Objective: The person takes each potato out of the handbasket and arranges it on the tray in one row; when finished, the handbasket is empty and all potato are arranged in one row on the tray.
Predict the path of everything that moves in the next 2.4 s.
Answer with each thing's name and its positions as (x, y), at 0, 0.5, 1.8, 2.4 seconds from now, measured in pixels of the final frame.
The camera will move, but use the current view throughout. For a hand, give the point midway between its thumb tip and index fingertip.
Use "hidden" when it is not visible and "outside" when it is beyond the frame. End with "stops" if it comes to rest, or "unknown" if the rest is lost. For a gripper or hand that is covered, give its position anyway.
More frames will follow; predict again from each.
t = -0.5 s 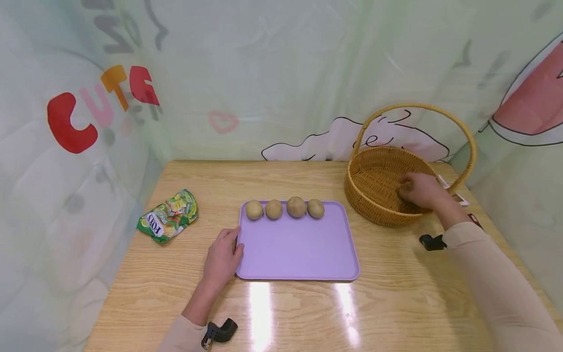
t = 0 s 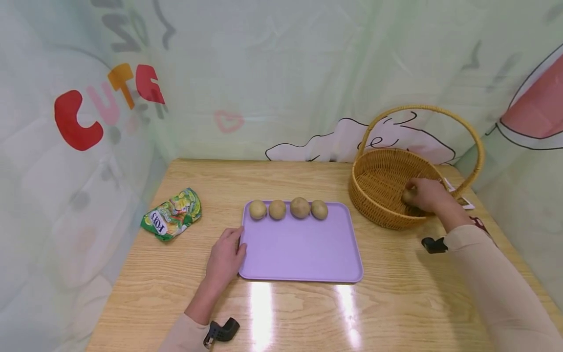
small brown potato: (408, 197) (403, 195) (353, 188) (333, 202)
right hand: (418, 191) (412, 191) (363, 189) (344, 202)

